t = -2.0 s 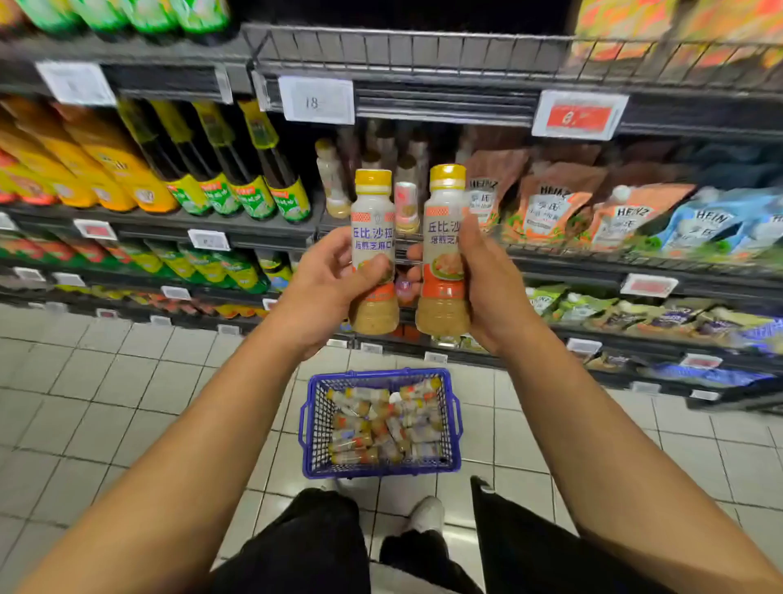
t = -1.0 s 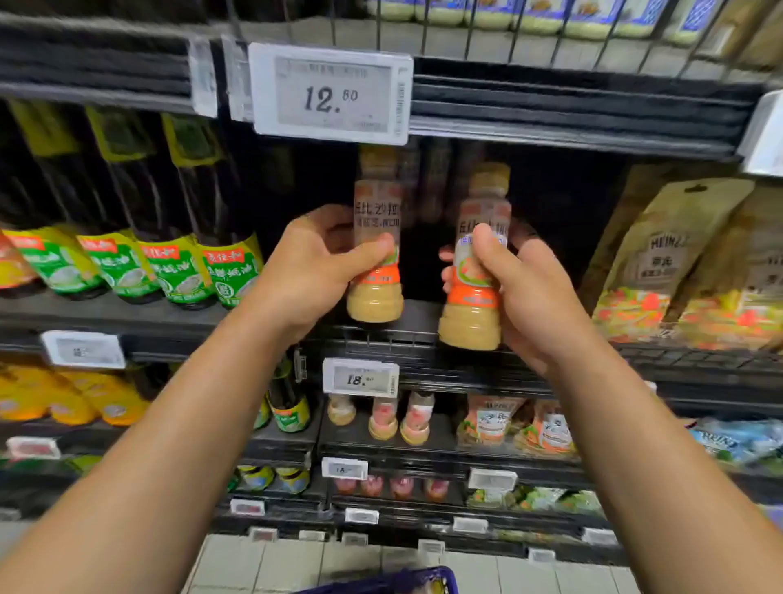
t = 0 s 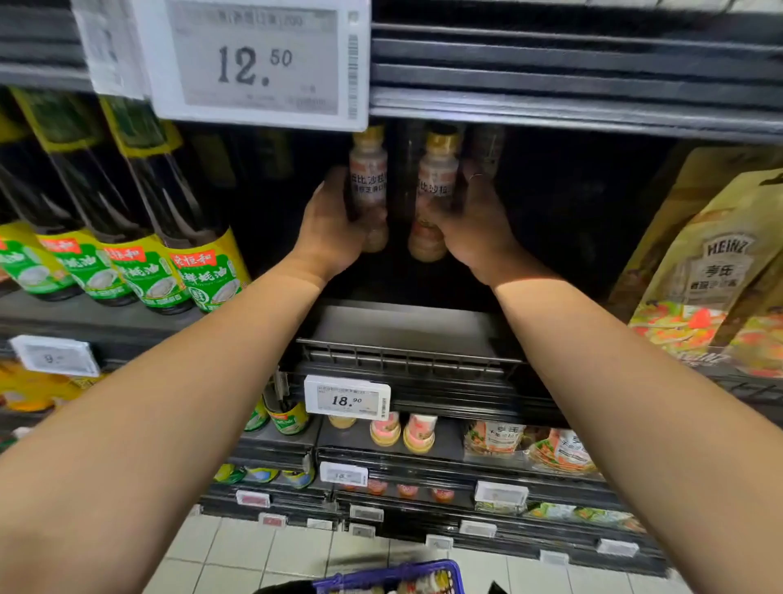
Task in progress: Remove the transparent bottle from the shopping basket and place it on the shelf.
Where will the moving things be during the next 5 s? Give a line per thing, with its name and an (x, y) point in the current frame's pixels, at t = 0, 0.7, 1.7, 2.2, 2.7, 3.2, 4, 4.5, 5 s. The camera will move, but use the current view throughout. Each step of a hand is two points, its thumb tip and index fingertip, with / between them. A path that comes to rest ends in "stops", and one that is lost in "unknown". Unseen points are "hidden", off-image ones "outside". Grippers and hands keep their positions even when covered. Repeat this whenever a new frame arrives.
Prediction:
yellow-capped sesame dressing bottle: (434, 194) (433, 187) (417, 180) stops
left hand: (380, 213)/(360, 182) (381, 226)/(357, 197) (386, 227)/(363, 195) (392, 233)/(366, 202) (347, 253)/(345, 242) (248, 410)/(239, 396) outside unknown
right hand: (417, 200)/(443, 169) (418, 221)/(440, 198) (409, 227)/(422, 199) (406, 228)/(420, 203) (490, 293)/(503, 294) (544, 522)/(539, 493) outside outside outside

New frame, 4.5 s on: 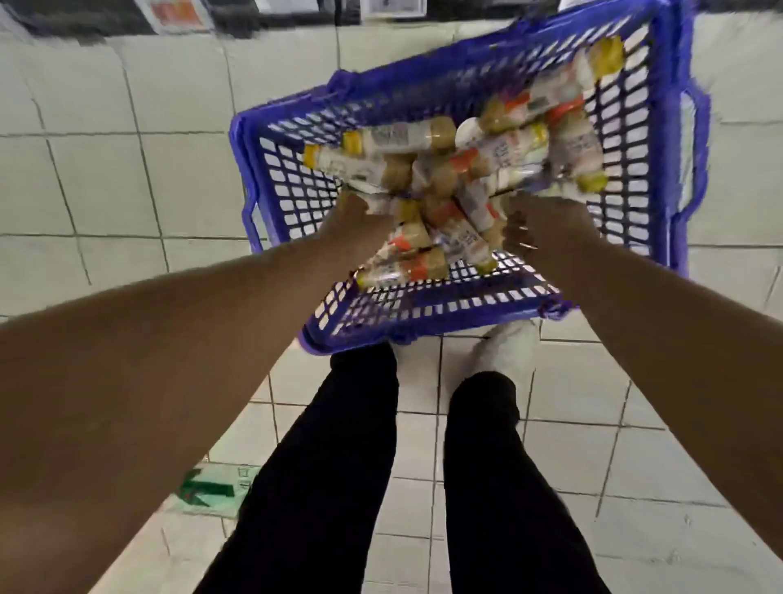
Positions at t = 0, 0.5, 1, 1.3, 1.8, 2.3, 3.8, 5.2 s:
yellow-capped sesame dressing bottle: (358, 165) (355, 172) (364, 204) (386, 317) hidden hidden hidden hidden
yellow-capped sesame dressing bottle: (489, 157) (485, 157) (503, 205) (598, 230) hidden hidden hidden hidden
right hand: (503, 208)/(512, 211) (461, 137)/(466, 156) (489, 181)/(477, 197) (552, 208)/(531, 225) unknown

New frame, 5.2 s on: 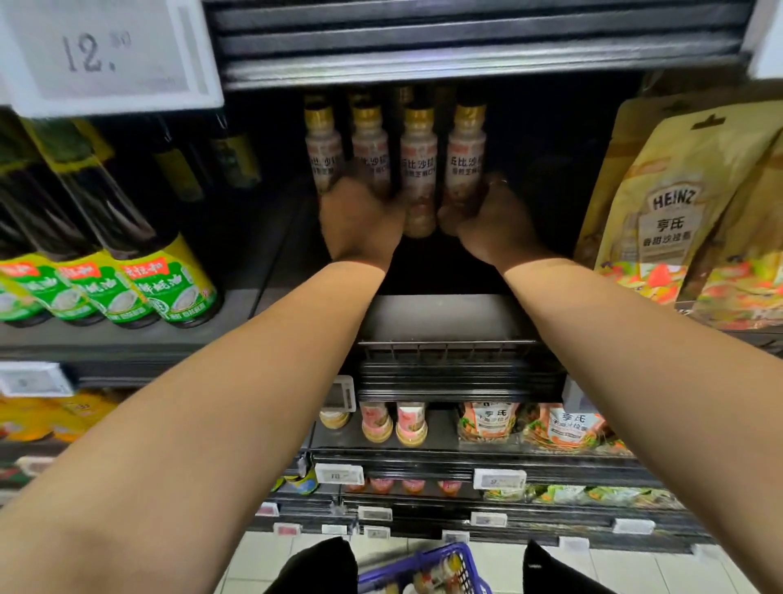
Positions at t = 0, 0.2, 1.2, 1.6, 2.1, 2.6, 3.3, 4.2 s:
left hand: (408, 185)/(377, 172) (374, 203)/(293, 182) (392, 215)/(321, 193) (384, 217)/(320, 197) (316, 237)/(314, 230) (243, 313)/(234, 299) outside outside
right hand: (438, 211)/(467, 183) (415, 217)/(485, 170) (415, 221)/(470, 177) (413, 221)/(460, 184) (431, 236)/(462, 217) (456, 353)/(456, 332) outside outside

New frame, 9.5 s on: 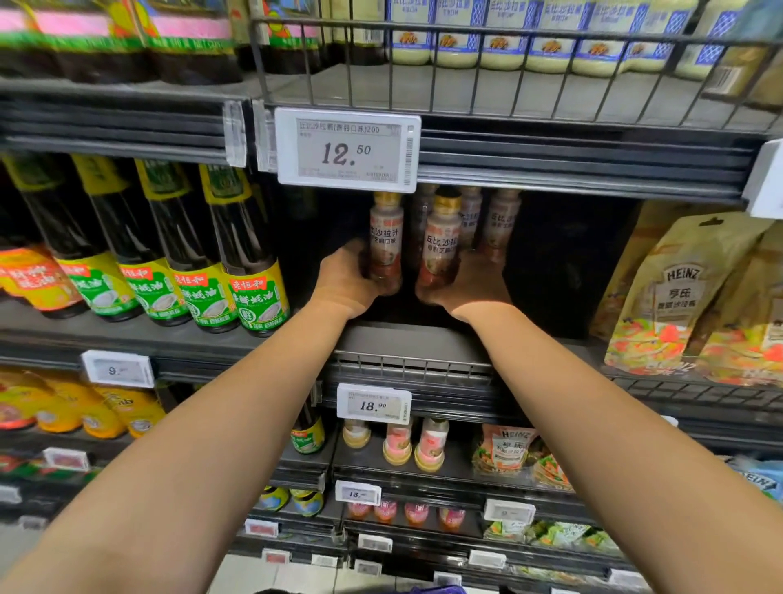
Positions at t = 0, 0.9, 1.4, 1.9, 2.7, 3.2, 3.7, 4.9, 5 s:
yellow-capped sesame dressing bottle: (439, 247) (426, 241) (429, 240) (421, 237) stops
left hand: (399, 286)/(376, 257) (396, 283)/(377, 256) (394, 281)/(372, 258) (353, 300)/(354, 292) outside outside outside outside outside
right hand: (418, 292)/(440, 265) (407, 285)/(428, 259) (432, 292)/(447, 265) (504, 331)/(507, 323) outside outside outside outside outside

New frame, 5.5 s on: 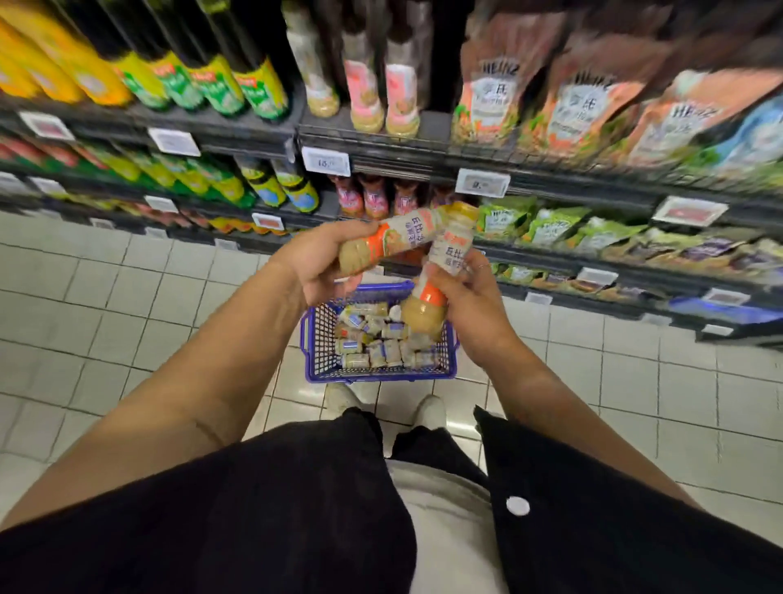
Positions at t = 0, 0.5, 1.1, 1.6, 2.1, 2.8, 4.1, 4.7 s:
yellow-capped sesame dressing bottle: (398, 236) (404, 129) outside outside outside outside outside outside
yellow-capped sesame dressing bottle: (442, 268) (487, 128) outside outside outside outside outside outside
left hand: (377, 231)/(377, 240) (410, 169)/(434, 129) outside outside outside outside outside outside
right hand: (426, 271)/(439, 255) (482, 127)/(497, 87) outside outside outside outside outside outside

